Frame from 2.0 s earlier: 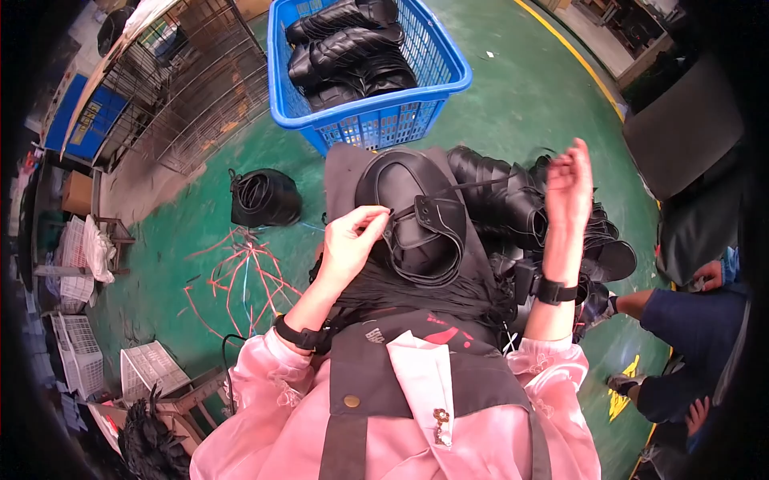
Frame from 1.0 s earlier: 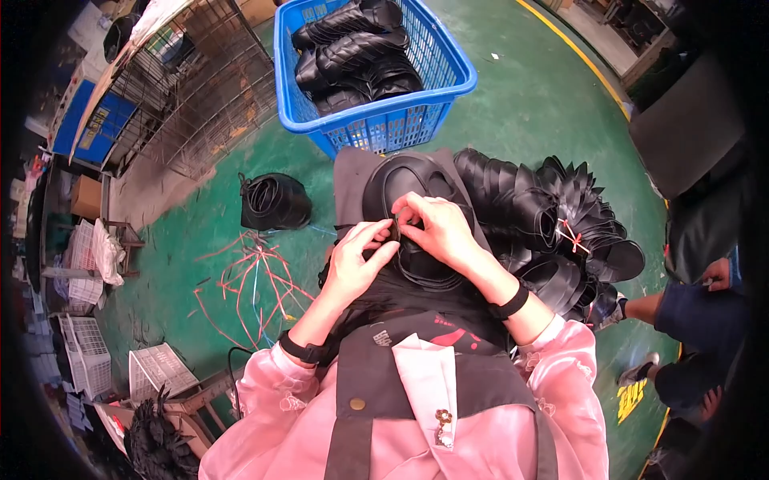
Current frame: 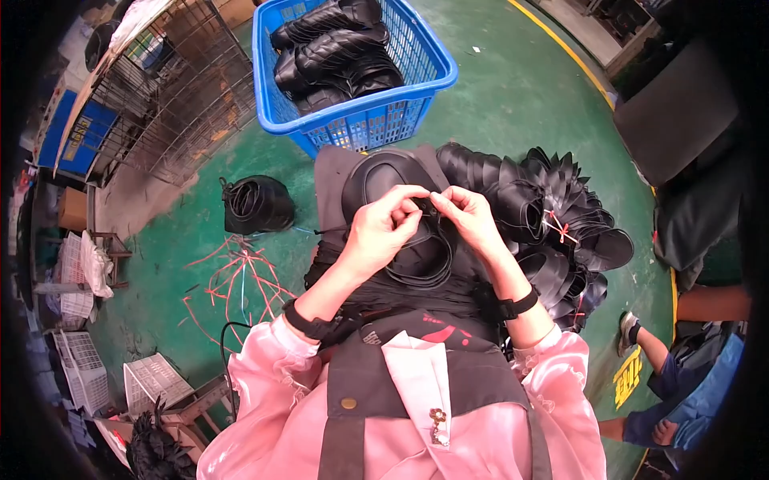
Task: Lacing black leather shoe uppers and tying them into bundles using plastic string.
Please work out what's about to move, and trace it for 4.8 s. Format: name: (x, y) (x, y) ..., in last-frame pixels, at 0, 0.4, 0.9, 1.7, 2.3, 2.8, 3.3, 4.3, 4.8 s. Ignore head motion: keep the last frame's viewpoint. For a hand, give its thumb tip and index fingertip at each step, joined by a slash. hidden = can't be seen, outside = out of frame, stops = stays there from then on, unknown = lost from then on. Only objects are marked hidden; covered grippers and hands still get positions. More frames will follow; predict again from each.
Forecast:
black shoelace: (425, 204) (426, 202) (434, 212) (364, 215) (421, 206) (425, 209) (423, 210) (385, 224) (399, 222)
left hand: (414, 216)/(420, 193) (422, 216)/(427, 190) (376, 208)/(379, 182) (222, 189)/(216, 175) (405, 213)/(406, 208) (418, 214)/(417, 207) (393, 239)/(384, 225) (372, 234)/(375, 229) (274, 215)/(277, 208)
right hand: (434, 198)/(437, 211) (434, 202)/(435, 213) (503, 191)/(500, 188) (421, 217)/(433, 210) (438, 200)/(437, 206) (435, 208)/(432, 208) (542, 160)/(536, 150) (401, 240)/(398, 208) (445, 236)/(460, 232)

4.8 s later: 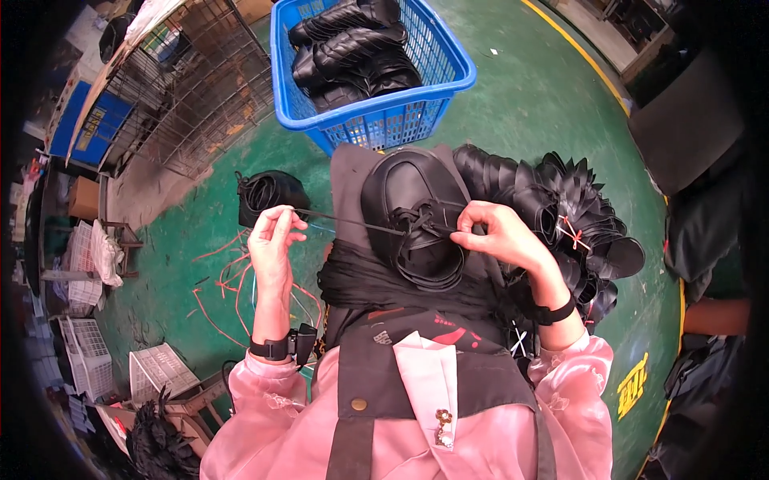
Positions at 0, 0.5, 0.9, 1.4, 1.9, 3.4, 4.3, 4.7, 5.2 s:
black leather shoe upper: (416, 216) (415, 219) (415, 218) (416, 216) (415, 215) (414, 216) (254, 199) (263, 197) (263, 197)
black shoelace: (412, 223) (412, 218) (412, 209) (412, 206) (420, 219) (418, 220) hidden hidden hidden
left hand: (287, 213)/(290, 207) (396, 201)/(401, 191) (399, 190)/(412, 169) (384, 198)/(387, 194) (389, 234)/(402, 237) (401, 249)/(398, 221) (248, 202)/(240, 194) (248, 208)/(236, 200) (389, 282)/(389, 276)
right hand: (458, 239)/(473, 235) (411, 244)/(395, 223) (430, 203)/(409, 191) (438, 204)/(425, 190) (442, 205)/(444, 199) (440, 193)/(437, 187) (454, 208)/(450, 198) (454, 209)/(450, 196) (457, 218)/(450, 205)

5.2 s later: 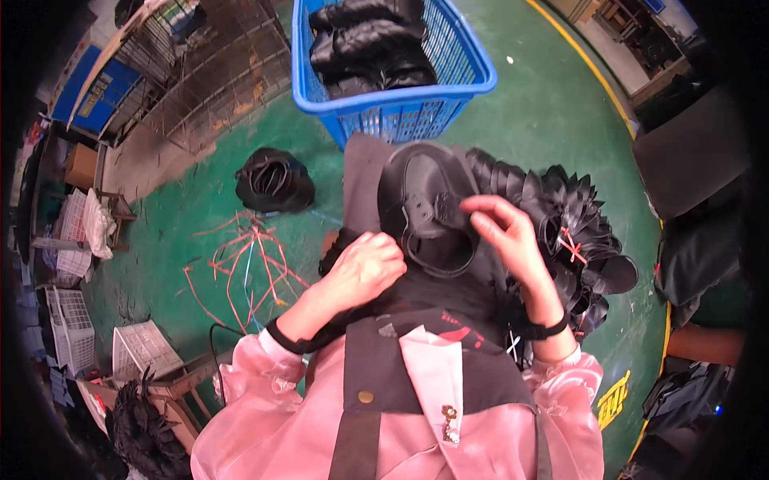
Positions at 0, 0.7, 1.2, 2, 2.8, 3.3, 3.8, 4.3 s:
black shoelace: hidden (384, 249) (359, 220) (405, 205) (406, 204) (426, 196) (435, 185) (455, 201)
left hand: (395, 280)/(397, 275) (316, 191)/(315, 186) (438, 256)/(448, 241) (401, 205)/(396, 202) (401, 209)/(398, 205) (419, 192)/(419, 192) (429, 187)/(431, 186) (444, 201)/(443, 197)
right hand: (472, 224)/(466, 211) (464, 277)/(447, 277) (441, 243)/(438, 204) (428, 209)/(427, 198) (417, 214)/(417, 205) (430, 206)/(435, 193) (469, 202)/(469, 209) (462, 204)/(460, 201)

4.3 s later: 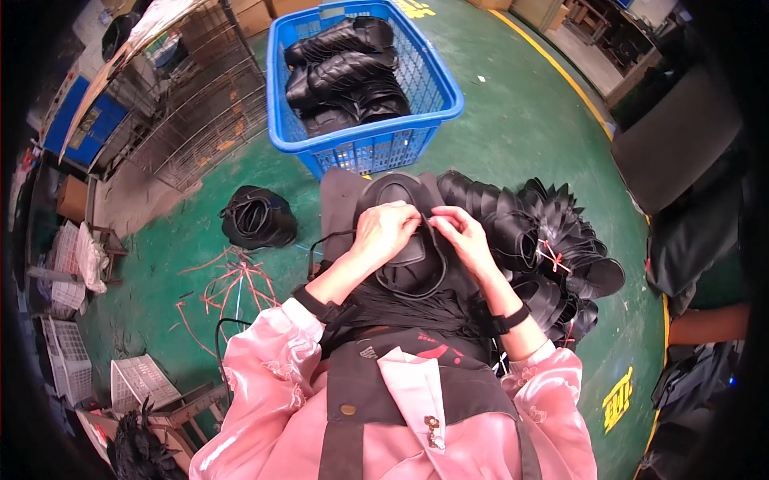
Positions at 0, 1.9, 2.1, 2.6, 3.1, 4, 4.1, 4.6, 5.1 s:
black shoelace: (424, 221) (377, 232) (381, 235) (366, 226) (423, 222) (404, 234) (405, 233) (381, 230) (366, 223)
left hand: (414, 222)/(412, 218) (367, 229)/(372, 227) (371, 239)/(374, 234) (243, 187)/(244, 178) (419, 239)/(427, 211) (348, 249)/(350, 243) (345, 236)/(348, 235) (336, 231)/(340, 229) (218, 194)/(217, 183)
right hand: (432, 223)/(430, 220) (388, 239)/(386, 222) (386, 241)/(388, 225) (424, 219)/(432, 228) (429, 218)/(428, 227) (517, 249)/(515, 255) (509, 243)/(509, 242) (408, 248)/(425, 228) (421, 233)/(430, 232)

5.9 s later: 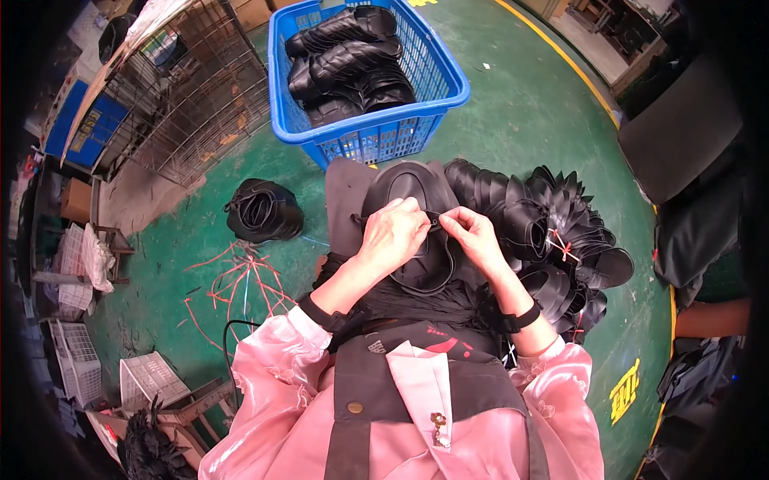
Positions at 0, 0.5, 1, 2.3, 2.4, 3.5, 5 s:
black shoelace: (433, 220) (431, 224) (437, 218) (406, 226) (406, 225) (406, 215) (419, 210)
left hand: (425, 228)/(423, 224) (424, 227)/(422, 225) (401, 241)/(395, 222) (282, 203)/(288, 201) (282, 201)/(288, 199) (405, 207)/(419, 177) (405, 228)/(417, 200)
right hand: (443, 219)/(441, 222) (440, 223)/(438, 224) (567, 178)/(563, 173) (453, 244)/(464, 246) (458, 235)/(466, 240) (426, 208)/(409, 193) (422, 217)/(422, 215)

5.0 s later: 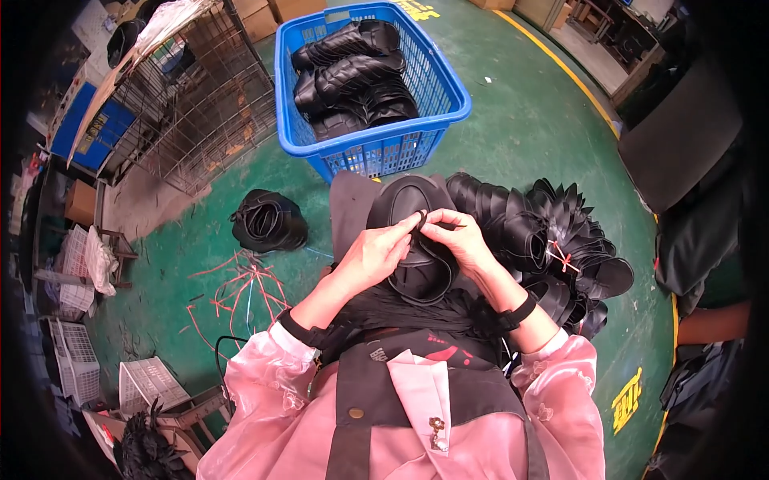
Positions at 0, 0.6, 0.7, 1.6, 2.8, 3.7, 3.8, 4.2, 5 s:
black leather shoe upper: (413, 238) (416, 240) (419, 238) (264, 217) stops
stack of laced black shoe uppers: (269, 222) (269, 222) (269, 222) (269, 222) (246, 231) (250, 230) stops
red plastic string: hidden hidden hidden hidden (301, 341) (304, 317) (289, 308) (187, 329) (171, 422)
left hand: (407, 239)/(419, 212) (406, 233)/(406, 227) (398, 236)/(396, 230) (250, 229)/(243, 212) (284, 266)/(285, 263) (335, 322)/(333, 323) (326, 308)/(324, 310) (188, 336)/(191, 334) (137, 417)/(139, 412)
right hand: (423, 229)/(424, 227) (427, 234)/(428, 237) (437, 221)/(438, 222) (470, 226)/(465, 220) (293, 234)/(272, 217) (289, 216)/(279, 203) (289, 217)/(278, 204) (290, 221)/(275, 209) (292, 212)/(270, 205)

